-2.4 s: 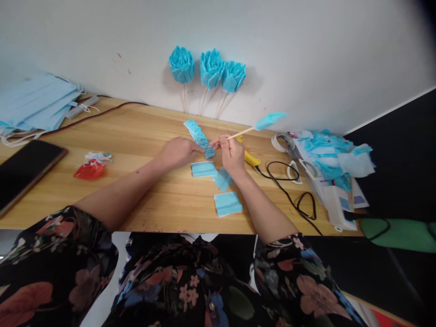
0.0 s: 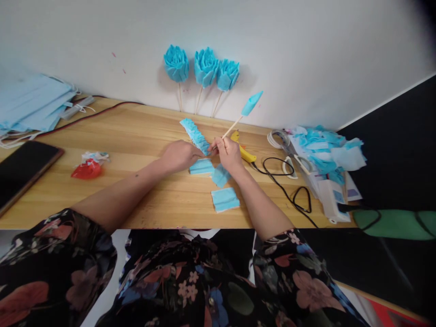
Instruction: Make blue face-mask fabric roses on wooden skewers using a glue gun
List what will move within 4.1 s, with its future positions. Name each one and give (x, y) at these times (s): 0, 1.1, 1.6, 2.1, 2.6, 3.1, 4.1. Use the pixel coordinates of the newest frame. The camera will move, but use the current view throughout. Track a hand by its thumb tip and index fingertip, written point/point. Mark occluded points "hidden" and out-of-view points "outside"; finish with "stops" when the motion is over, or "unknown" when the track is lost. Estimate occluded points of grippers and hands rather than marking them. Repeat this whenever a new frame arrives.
wooden skewer with blue fabric bud: (239, 120) (262, 123) (239, 122) (238, 121) (239, 123) (239, 124) (237, 127)
left hand: (197, 154)/(205, 157) (199, 155)/(206, 157) (195, 154)/(204, 155) (195, 154)/(204, 157) (195, 154)/(203, 156) (193, 151)/(203, 152) (192, 148)/(201, 148)
right hand: (216, 138)/(212, 150) (231, 134)/(218, 145) (215, 139)/(210, 151) (215, 140)/(210, 151) (217, 136)/(212, 147) (213, 135)/(207, 146) (212, 137)/(206, 146)

